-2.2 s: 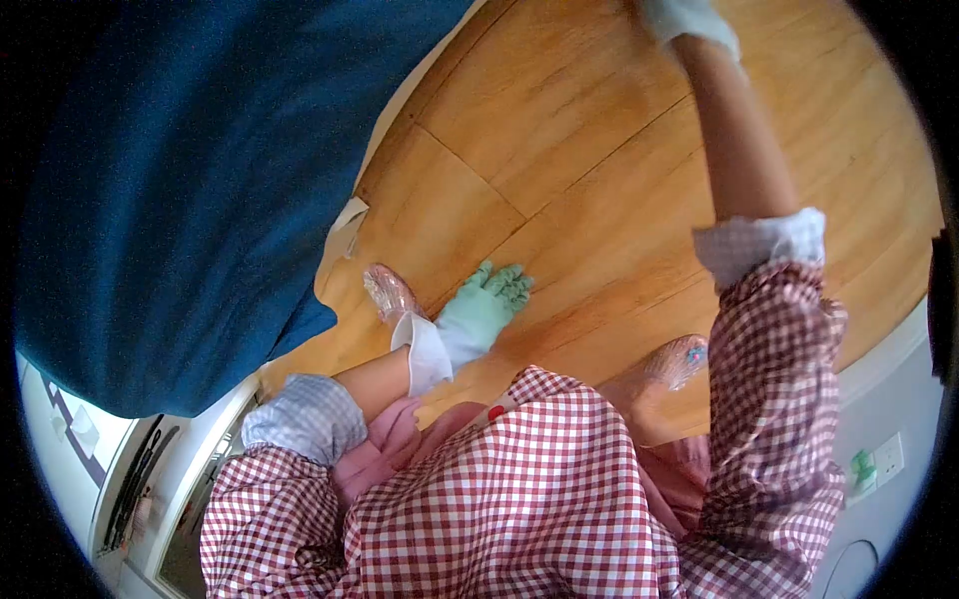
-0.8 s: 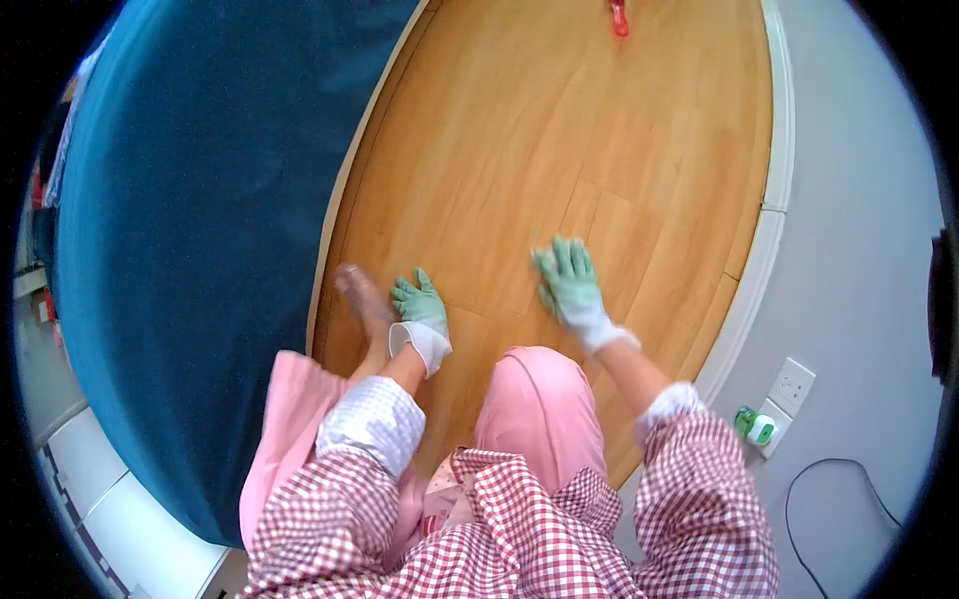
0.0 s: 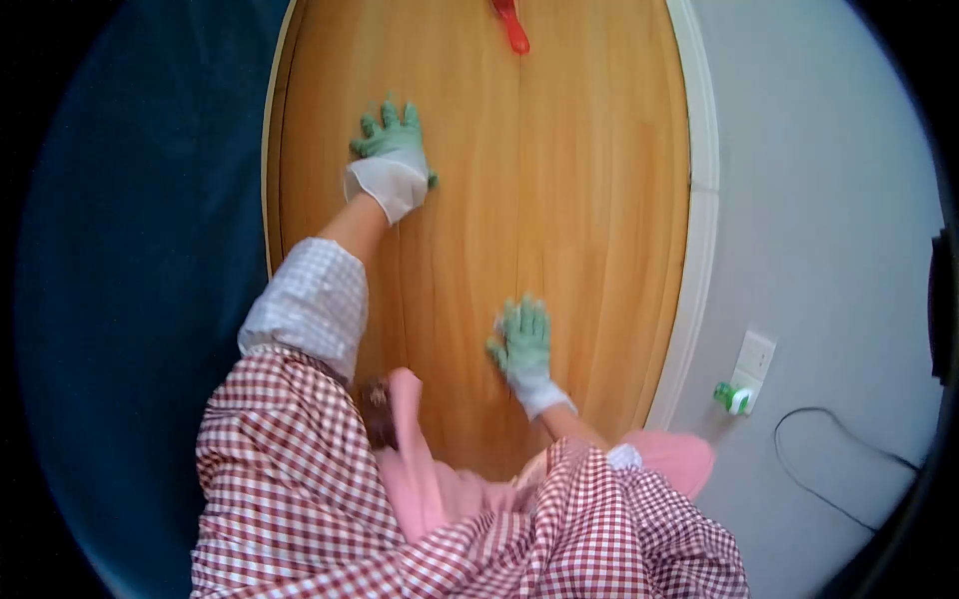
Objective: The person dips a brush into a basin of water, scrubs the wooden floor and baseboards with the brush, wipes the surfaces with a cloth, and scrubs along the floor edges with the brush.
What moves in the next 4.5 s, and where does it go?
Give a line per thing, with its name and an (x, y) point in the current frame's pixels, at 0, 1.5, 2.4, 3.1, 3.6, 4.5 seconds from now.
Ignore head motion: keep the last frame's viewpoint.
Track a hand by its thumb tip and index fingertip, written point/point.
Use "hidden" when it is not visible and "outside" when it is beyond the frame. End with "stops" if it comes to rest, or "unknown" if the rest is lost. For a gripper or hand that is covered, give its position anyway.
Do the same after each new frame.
red scrub brush: (508, 18) (508, 18) outside outside (329, 47) (336, 21)
crumpled white cloth: (502, 319) (315, 41) (446, 93) stops
left hand: (419, 169)/(409, 109) (382, 182)/(368, 140) (444, 137)/(439, 111) (363, 141)/(364, 135) (321, 212)/(322, 208) (319, 221)/(317, 217)
right hand: (490, 344)/(508, 304) (328, 1)/(333, 0) (560, 20)/outside outside (356, 29)/(344, 23) (350, 32)/(361, 37)

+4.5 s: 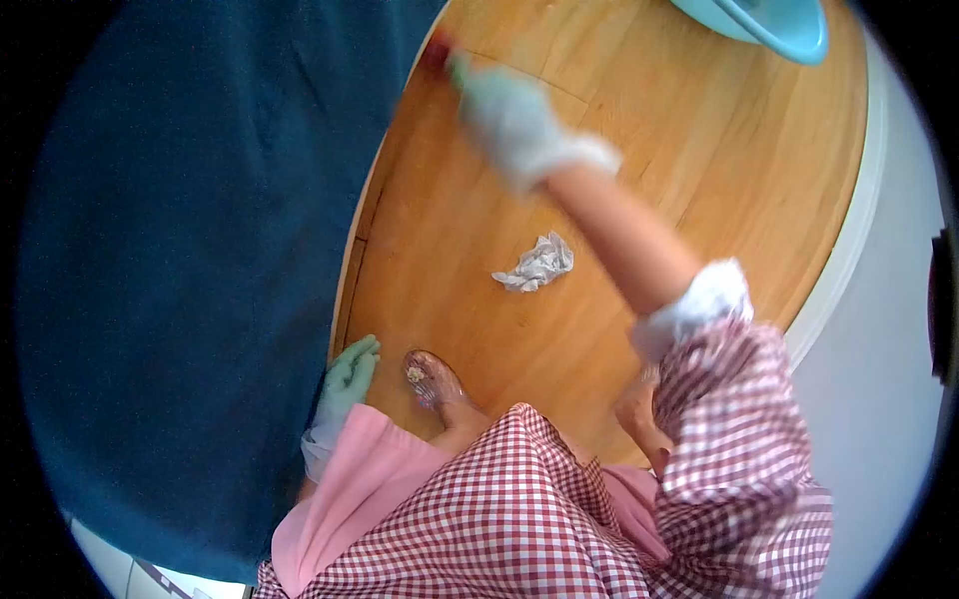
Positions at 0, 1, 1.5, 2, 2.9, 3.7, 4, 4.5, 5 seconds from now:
red scrub brush: (444, 58) (439, 153) (409, 218) (367, 322) (361, 305) (377, 224) (429, 247) (366, 323) (368, 356)
left hand: (368, 357)/(368, 338) (382, 360)/(360, 341) (386, 371)/(365, 346) (368, 389)/(358, 366) (398, 440)/(388, 423) (405, 446)/(399, 432) (407, 450)/(401, 438) (414, 442)/(404, 435) (388, 422)/(383, 417)
right hand: (446, 119)/(468, 112) (448, 231)/(446, 203) (449, 233)/(440, 210) (397, 318)/(405, 301) (391, 307)/(388, 295) (418, 266)/(406, 251) (459, 284)/(448, 263) (407, 346)/(403, 331) (392, 365)/(392, 348)

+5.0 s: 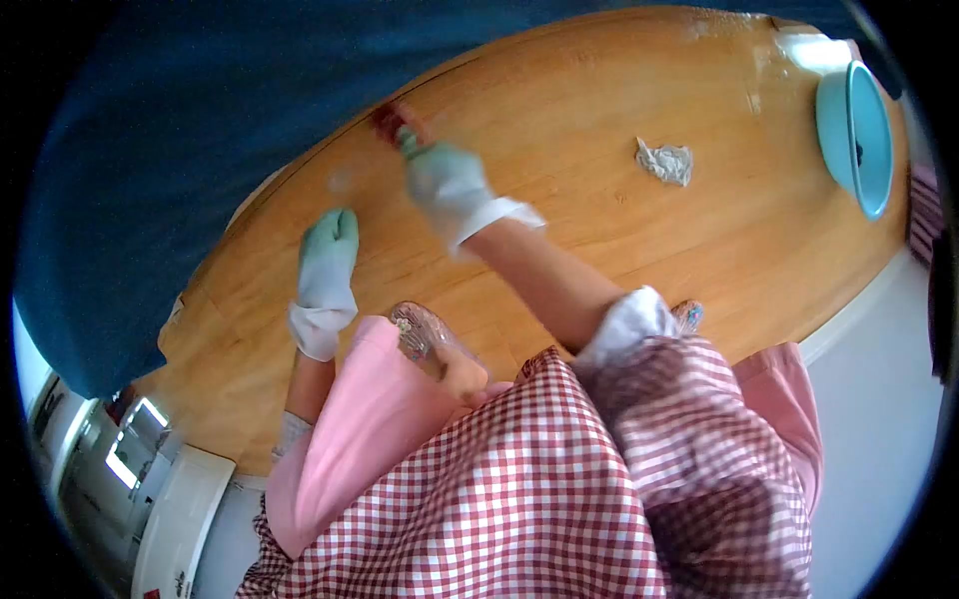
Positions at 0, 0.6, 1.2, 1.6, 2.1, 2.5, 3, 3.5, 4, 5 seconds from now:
red scrub brush: (397, 126) (418, 93) (517, 49) (334, 149) (301, 172) (478, 58) (378, 107) (264, 188) (211, 239) (334, 114)
left hand: (348, 220)/(339, 215) (325, 355)/(322, 342) (322, 408)/(317, 394) (323, 394)/(317, 382) (326, 407)/(321, 395) (320, 402)/(303, 394) (314, 345)/(273, 333) (315, 342)/(271, 329) (314, 341)/(274, 325) (262, 351)/(240, 355)
right hand: (425, 147)/(434, 135) (459, 95)/(429, 78) (563, 50)/(524, 38) (381, 144)/(357, 132) (339, 171)/(316, 161) (518, 70)/(474, 62) (406, 106)/(370, 98) (290, 192)/(275, 180) (246, 233)/(223, 226) (358, 126)/(348, 108)

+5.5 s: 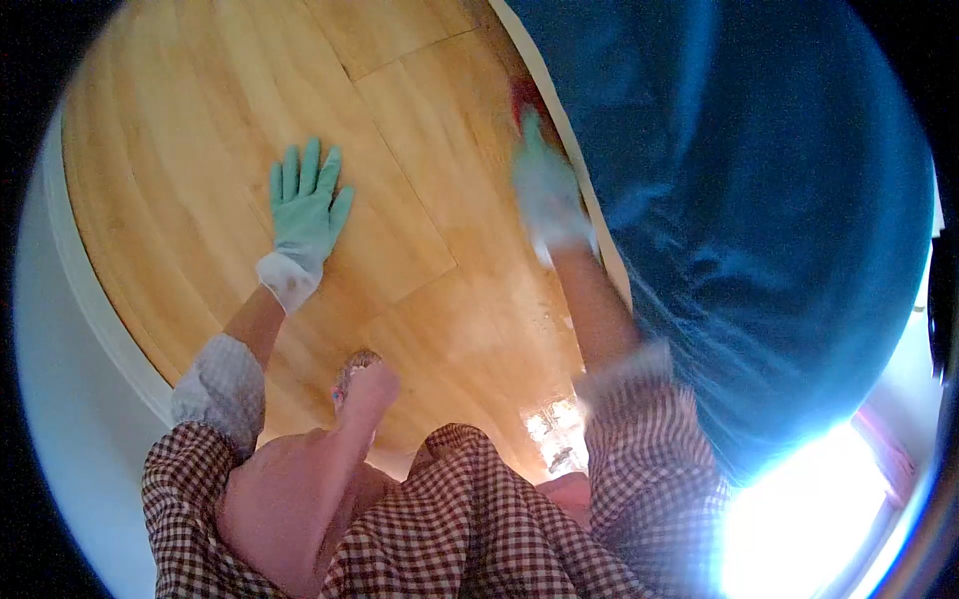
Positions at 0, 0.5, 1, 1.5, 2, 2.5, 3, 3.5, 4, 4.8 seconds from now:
red scrub brush: (527, 105) (461, 19) (556, 156) (546, 145) (528, 63) outside (464, 55) (497, 92) (448, 108) (494, 194)
left hand: (343, 191)/(333, 150) (350, 207)/(338, 168) (371, 209)/(362, 171) unknown
right hand: (531, 156)/(536, 120) (472, 76)/(485, 48) (559, 208)/(551, 183) (549, 205)/(551, 163) (521, 113)/(525, 77) (477, 44)/(480, 28) (473, 91)/(483, 82) (504, 146)/(514, 106) (456, 152)/(459, 127) (500, 243)/(504, 207)

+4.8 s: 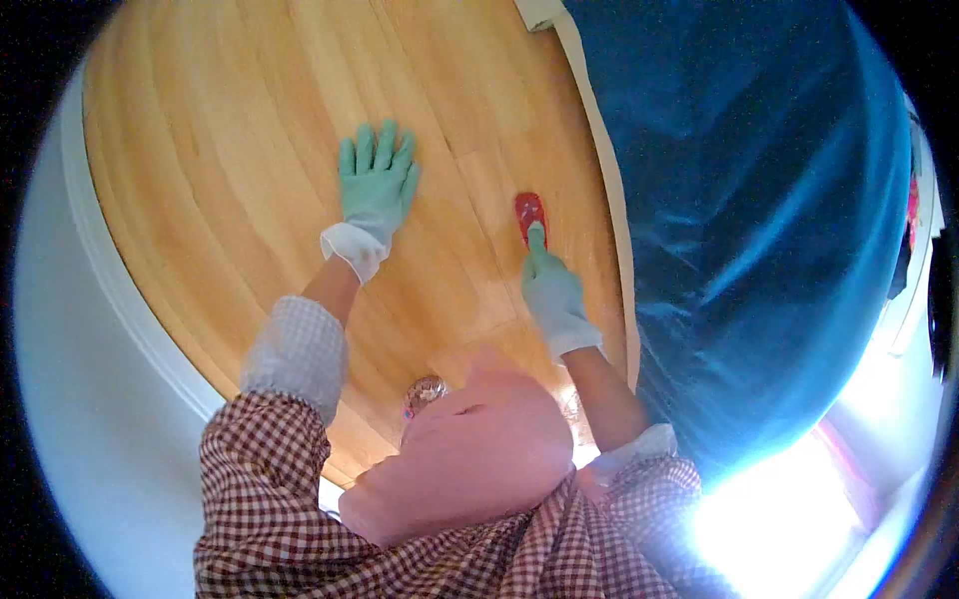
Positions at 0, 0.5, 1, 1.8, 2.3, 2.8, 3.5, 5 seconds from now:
red scrub brush: (530, 219) (492, 201) (442, 104) (448, 173) (441, 105) (439, 123) (395, 10) outside
left hand: (411, 170)/(409, 136) (421, 177)/(430, 146) (406, 164)/(412, 138) (400, 149)/(406, 120) (398, 147)/(406, 120) (399, 147)/(407, 118) (401, 161)/(404, 133) (416, 186)/(423, 158)
right hand: (532, 264)/(538, 231) (509, 248)/(507, 214) (457, 158)/(457, 125) (469, 222)/(464, 187) (462, 167)/(454, 123) (459, 173)/(455, 132) (416, 46)/(402, 12) (393, 12)/outside

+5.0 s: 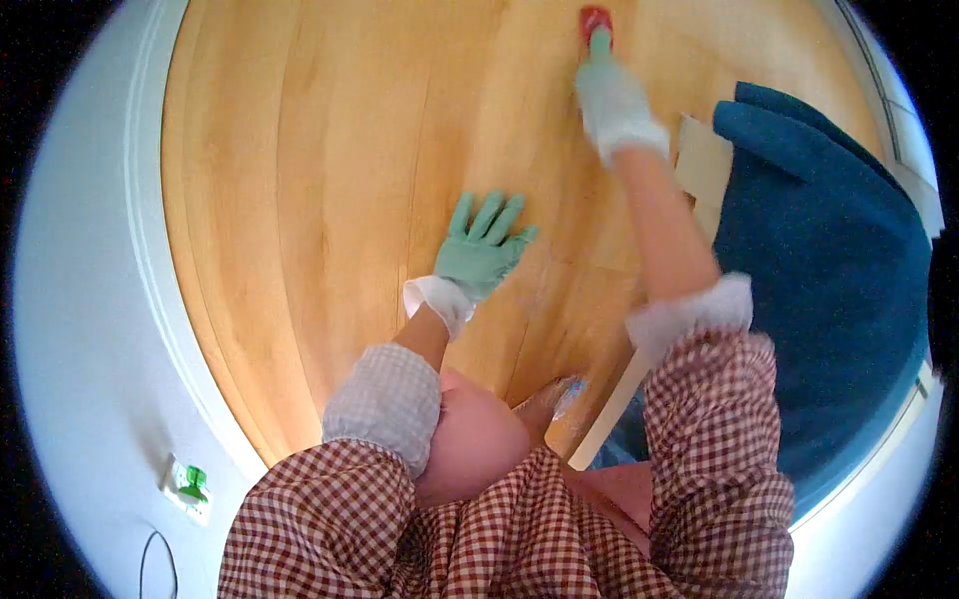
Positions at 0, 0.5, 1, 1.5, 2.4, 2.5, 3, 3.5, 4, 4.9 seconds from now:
red scrub brush: (596, 30) (422, 58) (421, 273) (396, 195) (410, 94) (415, 66) (384, 331) (376, 130) (399, 155) (410, 278)
left hand: (513, 253)/(531, 230) (515, 237)/(519, 216) (430, 374)/(448, 361) (250, 285)/(222, 271) (250, 282)/(223, 266) (248, 282)/(222, 267) (256, 280)/(228, 266) (260, 279)/(230, 262) (288, 307)/(258, 291) (248, 305)/(224, 295)
right hand: (589, 80)/(591, 45) (442, 132)/(434, 91) (445, 297)/(437, 255) (417, 268)/(421, 217) (415, 170)/(421, 129) (417, 166)/(421, 126) (383, 376)/(391, 340) (355, 211)/(362, 179) (378, 218)/(391, 175) (402, 327)/(414, 288)

